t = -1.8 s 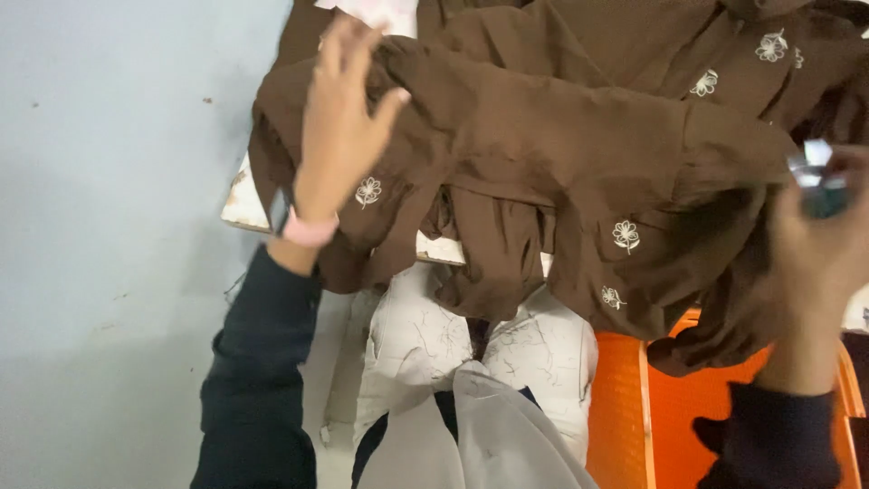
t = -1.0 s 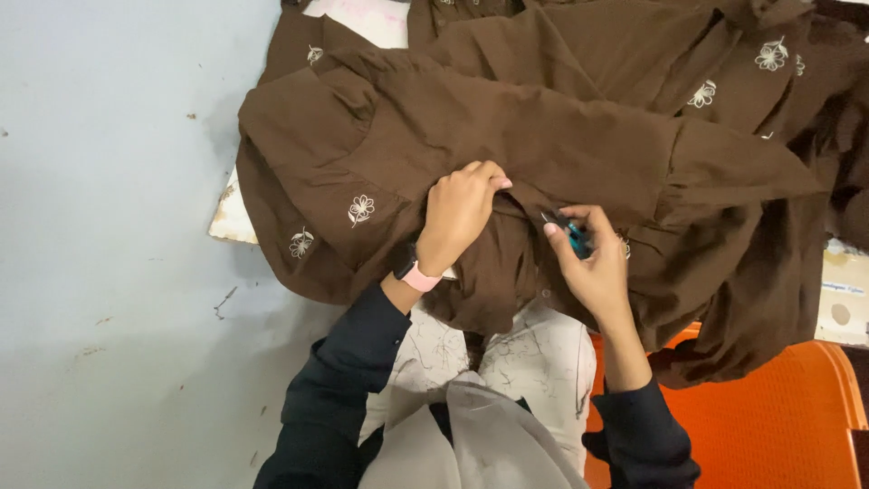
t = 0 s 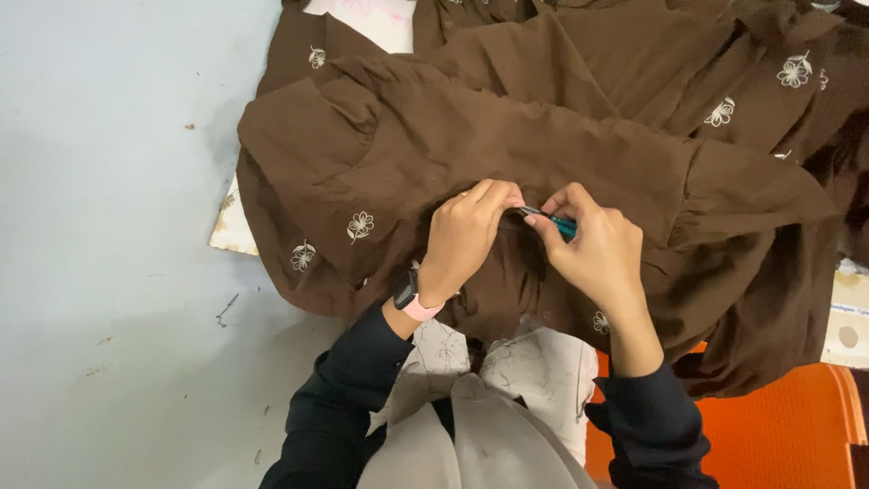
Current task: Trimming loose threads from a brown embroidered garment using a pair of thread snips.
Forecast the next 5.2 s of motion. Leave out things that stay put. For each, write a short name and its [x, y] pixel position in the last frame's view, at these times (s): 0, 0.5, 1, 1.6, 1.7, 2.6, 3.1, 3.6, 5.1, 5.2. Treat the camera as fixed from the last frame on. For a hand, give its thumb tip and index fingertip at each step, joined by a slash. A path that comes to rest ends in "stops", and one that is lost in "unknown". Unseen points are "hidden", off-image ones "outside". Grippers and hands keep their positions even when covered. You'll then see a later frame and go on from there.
brown embroidered garment: [559, 166] [559, 166] [556, 182] [555, 182] [553, 181] [545, 186] [533, 193] [531, 196] stops
teal thread snips: [549, 220] [549, 257] [580, 331] [561, 269] [561, 270] [554, 302] [501, 281] [531, 291] [509, 283] [502, 281]
left hand: [520, 201]/[513, 206] [444, 273]/[452, 258] [521, 285]/[514, 271] [515, 260]/[509, 243] [518, 265]/[509, 241] [444, 263]/[455, 263] [461, 275]/[467, 272] [461, 279]/[465, 275] [459, 274]/[454, 278] [457, 275]/[454, 281]
right hand: [534, 222]/[554, 215] [552, 250]/[557, 240] [550, 323]/[561, 303] [552, 276]/[560, 265] [549, 275]/[554, 264] [537, 292]/[535, 285] [489, 286]/[496, 266] [489, 286]/[503, 259] [493, 286]/[506, 272] [485, 285]/[499, 270]

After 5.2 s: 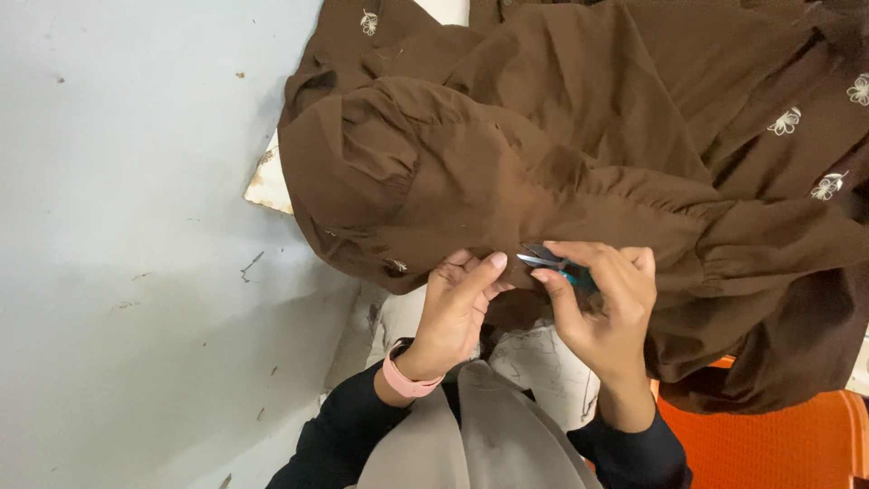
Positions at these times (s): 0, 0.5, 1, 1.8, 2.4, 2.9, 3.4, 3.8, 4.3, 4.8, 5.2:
brown embroidered garment: [584, 183] [583, 186] [583, 175] [588, 179] [591, 182] [589, 181] [587, 185] [591, 190] [592, 199] [599, 206] [598, 206]
teal thread snips: [553, 264] [539, 277] [616, 271] [614, 271] [580, 283] [578, 282] [621, 319] [627, 354] [667, 360] [590, 373] [623, 414]
left hand: [503, 254]/[498, 260] [494, 257]/[496, 258] [441, 157]/[415, 154] [537, 253]/[510, 227] [538, 270]/[505, 242] [533, 272]/[500, 245] [539, 277]/[511, 253] [538, 274]/[504, 248] [553, 311]/[543, 317] [566, 337]/[562, 263] [579, 354]/[574, 260]
right hand: [534, 266]/[550, 252] [532, 281]/[539, 264] [597, 263]/[627, 238] [607, 279]/[623, 255] [561, 279]/[573, 269] [562, 277]/[572, 268] [588, 295]/[601, 287] [607, 319]/[602, 328] [650, 331]/[626, 347] [584, 337]/[586, 340] [579, 388]/[584, 386]

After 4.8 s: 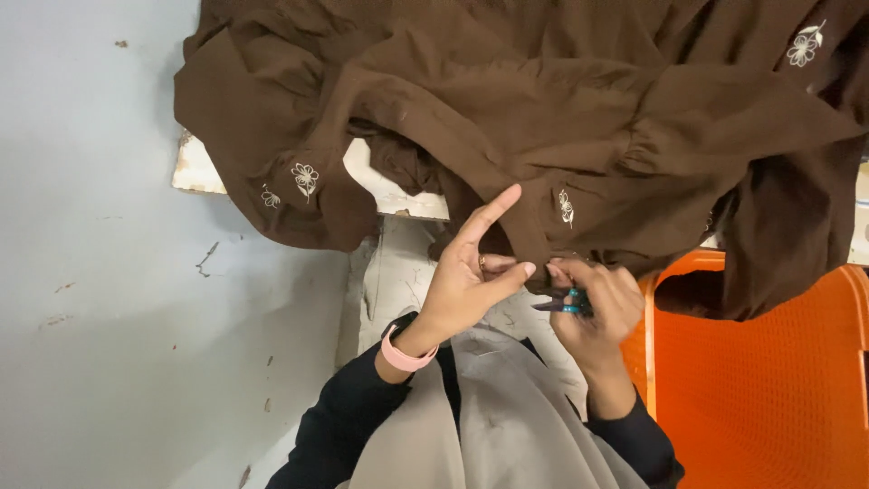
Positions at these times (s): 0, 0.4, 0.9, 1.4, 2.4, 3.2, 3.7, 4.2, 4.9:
teal thread snips: [563, 300] [601, 335] [594, 301] [586, 293] [598, 320] [578, 317] [593, 286] [584, 283] [559, 310]
left hand: [530, 267]/[514, 188] [543, 282]/[524, 182] [538, 272]/[503, 176] [543, 281]/[502, 181] [520, 261]/[523, 215] [536, 271]/[534, 205] [526, 257]/[521, 191] [527, 262]/[517, 193] [546, 274]/[533, 202]
right hand: [553, 264]/[554, 266] [552, 318]/[557, 315] [582, 299]/[590, 288] [582, 293]/[589, 284] [566, 323]/[585, 294] [567, 284]/[572, 283] [580, 290]/[597, 274] [575, 281]/[582, 269] [580, 273]/[572, 285]

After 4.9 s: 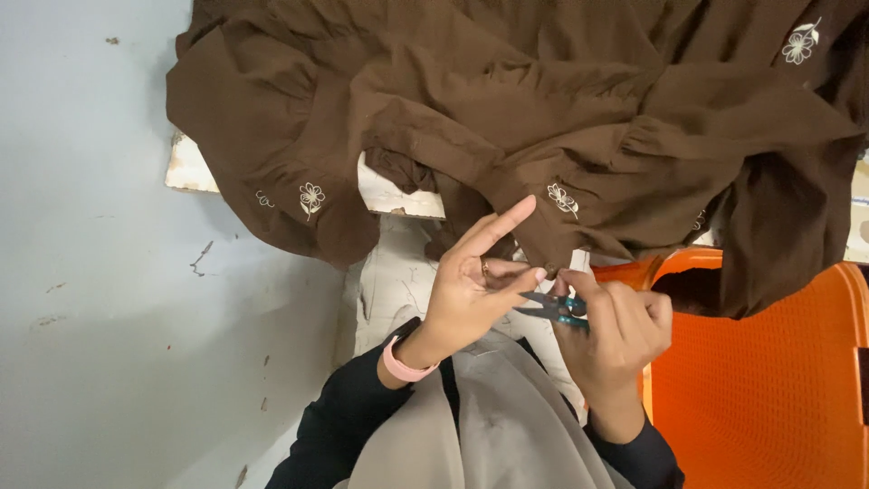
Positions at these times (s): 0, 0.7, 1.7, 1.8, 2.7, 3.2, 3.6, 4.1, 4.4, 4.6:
teal thread snips: [557, 308] [563, 314] [588, 284] [592, 285] [607, 288] [591, 309] [597, 318] [608, 310] [592, 283] [581, 275]
left hand: [543, 272]/[530, 199] [538, 271]/[524, 197] [541, 267]/[515, 193] [538, 263]/[511, 189] [532, 270]/[511, 204] [534, 272]/[515, 212] [535, 271]/[518, 209] [542, 274]/[524, 208] [530, 264]/[518, 190] [534, 269]/[523, 196]
right hand: [578, 272]/[570, 283] [587, 276]/[566, 273] [577, 277]/[592, 275] [580, 275]/[590, 279] [579, 282]/[607, 266] [579, 276]/[568, 280] [585, 275]/[560, 284] [592, 273]/[579, 279] [581, 281]/[596, 269] [577, 277]/[584, 266]

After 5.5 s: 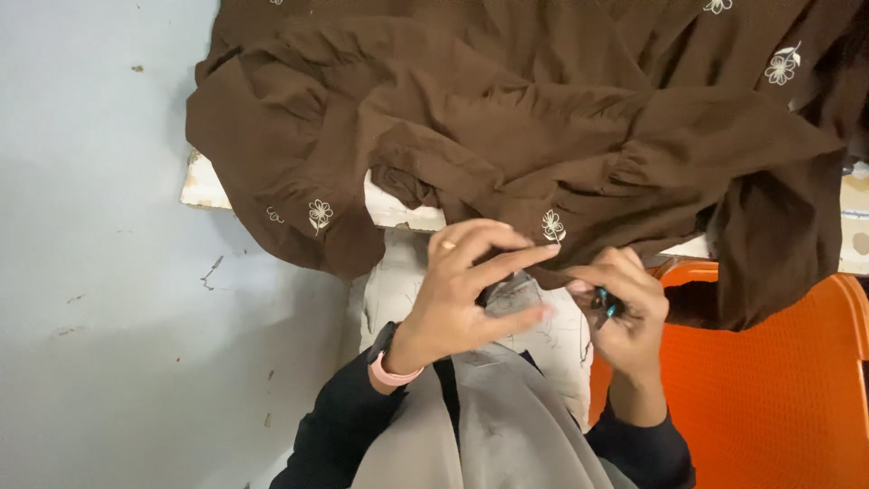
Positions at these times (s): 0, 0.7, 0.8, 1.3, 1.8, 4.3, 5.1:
brown embroidered garment: [536, 125] [539, 122] [538, 122] [534, 123] [535, 124] [543, 93] [488, 96]
teal thread snips: [606, 303] [592, 276] [587, 272] [577, 276] [607, 289] [786, 273] [545, 239]
left hand: [555, 314]/[552, 254] [521, 254]/[522, 273] [520, 257]/[536, 271] [516, 257]/[519, 281] [510, 258]/[532, 257] [343, 116]/[378, 118] [381, 180]/[378, 167]
right hand: [566, 278]/[561, 279] [575, 279]/[591, 267] [575, 271]/[587, 267] [573, 271]/[580, 273] [587, 288]/[610, 263] [776, 270]/[790, 284] [529, 255]/[539, 216]

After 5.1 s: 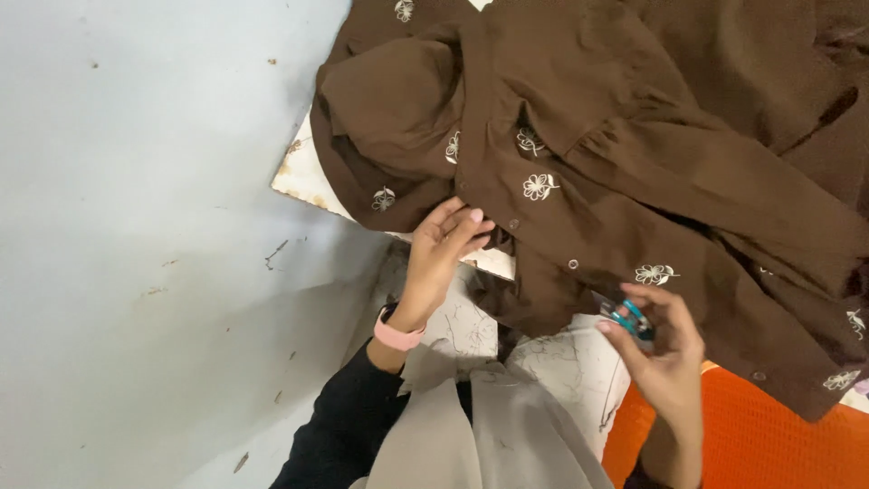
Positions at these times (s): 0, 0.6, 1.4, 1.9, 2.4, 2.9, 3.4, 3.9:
brown embroidered garment: [604, 163] [615, 164] [608, 171] [609, 178] [610, 184] [610, 186] [614, 183] [627, 179]
teal thread snips: [626, 316] [539, 262] [611, 313] [586, 307] [659, 341] [639, 340] [622, 332] [644, 309]
left hand: [475, 217]/[470, 200] [503, 248]/[503, 241] [544, 291]/[542, 266] [546, 288]/[543, 269] [563, 297]/[577, 298] [555, 288]/[568, 291] [550, 288]/[563, 294] [498, 211]/[491, 212]
right hand: [604, 327]/[625, 292] [514, 219]/[507, 232] [591, 317]/[608, 305] [582, 308]/[589, 306] [645, 343]/[663, 338] [631, 341]/[643, 338] [612, 332]/[624, 325] [629, 308]/[642, 297]

